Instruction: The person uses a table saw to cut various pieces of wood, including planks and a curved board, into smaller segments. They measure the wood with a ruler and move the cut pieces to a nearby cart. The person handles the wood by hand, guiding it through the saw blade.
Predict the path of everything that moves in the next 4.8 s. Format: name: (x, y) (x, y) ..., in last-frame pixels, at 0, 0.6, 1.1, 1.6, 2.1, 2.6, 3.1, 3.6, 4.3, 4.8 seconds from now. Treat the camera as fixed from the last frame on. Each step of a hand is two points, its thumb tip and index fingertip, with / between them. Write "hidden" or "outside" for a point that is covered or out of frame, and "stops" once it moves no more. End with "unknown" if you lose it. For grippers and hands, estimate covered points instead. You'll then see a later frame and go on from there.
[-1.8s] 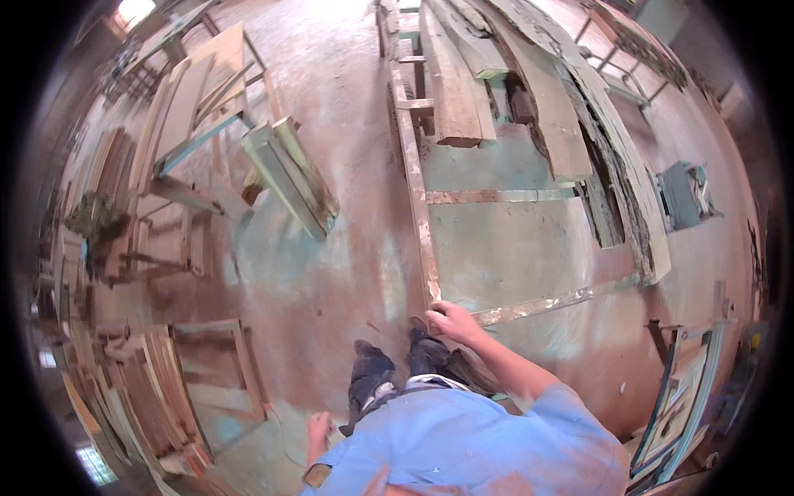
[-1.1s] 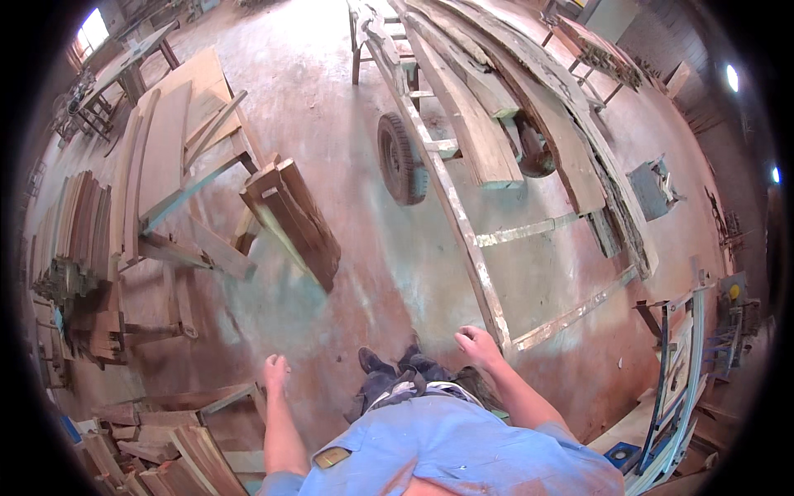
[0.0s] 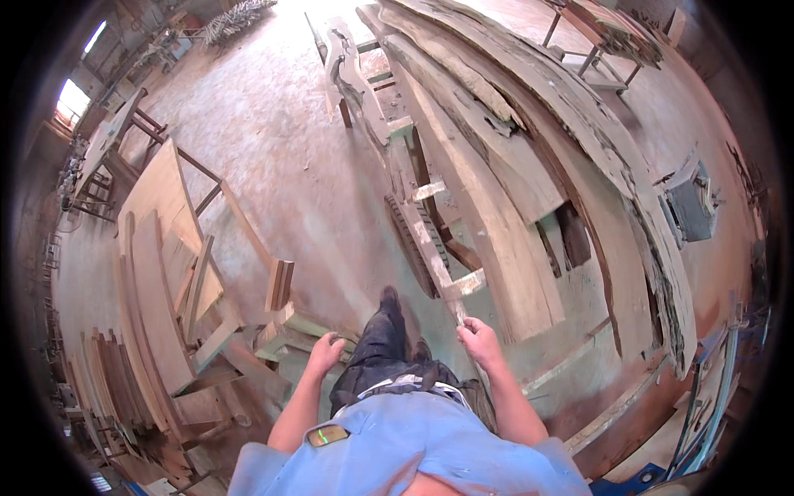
curved live-edge wooden board with forked end: (354, 87) (354, 87) (354, 87) (345, 79) (345, 75) (347, 83) (364, 116) stops
left hand: (343, 342)/(336, 333) (326, 145)/(326, 153) (325, 114)/(325, 122) (335, 103)/(340, 109) (334, 94)/(340, 99) (345, 115)/(350, 123) (368, 181)/(371, 190) (364, 188)/(366, 203) (350, 77)/(352, 77) (353, 78)/(358, 79)
right hand: (460, 329)/(463, 321) (418, 234)/(425, 236) (392, 158)/(413, 152) (370, 147)/(397, 137) (374, 135)/(396, 124) (394, 182)/(421, 173) (430, 263)/(458, 247) (384, 198)/(389, 204) (354, 172)/(345, 172) (351, 150)/(352, 146)

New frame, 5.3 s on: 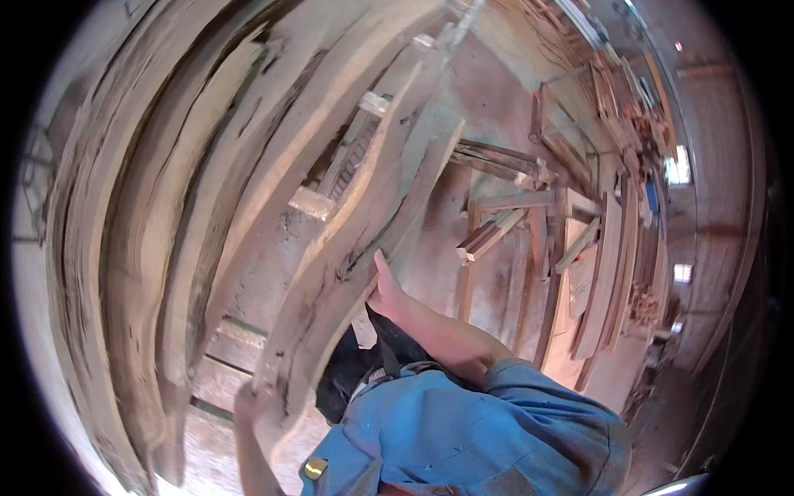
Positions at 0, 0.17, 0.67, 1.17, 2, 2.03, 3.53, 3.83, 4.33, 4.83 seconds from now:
curved live-edge wooden board with forked end: (341, 267) (358, 263) (411, 205) (478, 100) (492, 7) (494, 6) outside outside outside outside
left hand: (269, 391)/(256, 385) (293, 407)/(271, 407) unknown
right hand: (378, 253)/(359, 252) (395, 253)/(370, 254) (441, 210)/(411, 209) (499, 108)/(470, 95) (510, 17)/(497, 12) (511, 16)/(499, 11) outside outside outside outside

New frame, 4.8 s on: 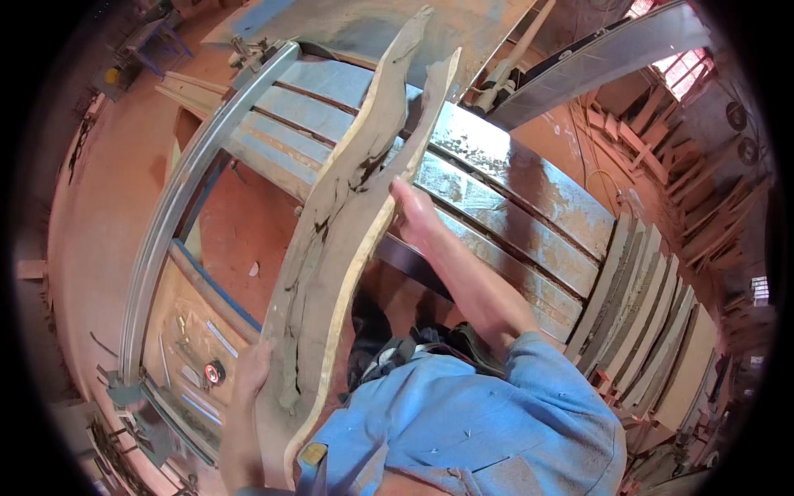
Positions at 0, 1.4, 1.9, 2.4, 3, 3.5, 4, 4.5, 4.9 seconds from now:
curved live-edge wooden board with forked end: (337, 223) (315, 188) (297, 194) (310, 192) (280, 218) (299, 227) (305, 225) (285, 255) (320, 208)
left hand: (269, 343)/(265, 351) (231, 334)/(243, 337) (237, 320)/(242, 325) (234, 338)/(235, 332) (231, 361)/(208, 347) (220, 379)/(210, 355) (224, 392)/(204, 372) (221, 377)/(210, 367) (234, 365)/(220, 351)
right hand: (396, 181)/(385, 186) (324, 234)/(322, 239) (310, 203)/(307, 217) (327, 209)/(309, 216) (336, 193)/(305, 194) (319, 184)/(298, 192) (331, 187)/(299, 196) (330, 184)/(297, 189) (323, 189)/(288, 196)

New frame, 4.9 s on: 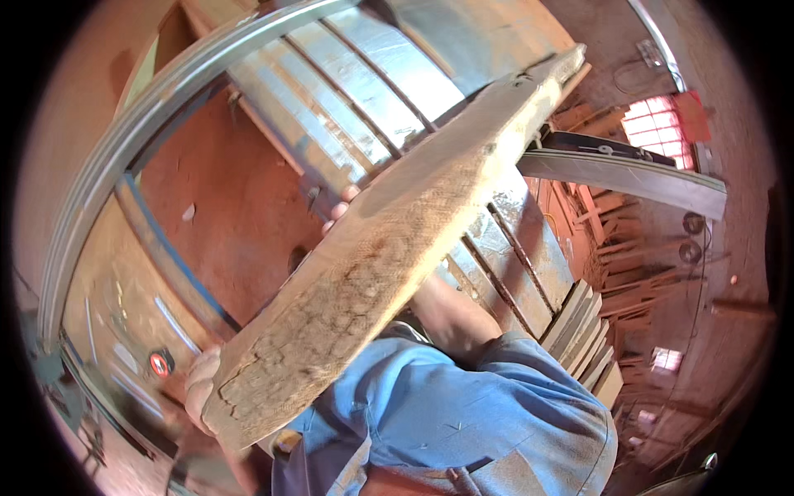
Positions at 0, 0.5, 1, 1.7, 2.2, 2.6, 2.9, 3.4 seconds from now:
curved live-edge wooden board with forked end: (403, 229) (364, 157) (361, 128) (377, 93) (366, 79) (355, 72) (351, 57) (350, 47)
left hand: (231, 390)/(207, 369) (211, 337)/(200, 318) (216, 257)/(225, 247) (241, 184)/(252, 181) (247, 160)/(255, 161) (246, 139)/(253, 142) (248, 119)/(255, 123) (251, 99)/(258, 107)
right hand: (405, 204)/(353, 192) (355, 215)/(337, 211) (312, 284)/(313, 252) (301, 282)/(313, 266) (304, 283)/(318, 269) (303, 281)/(321, 270) stops

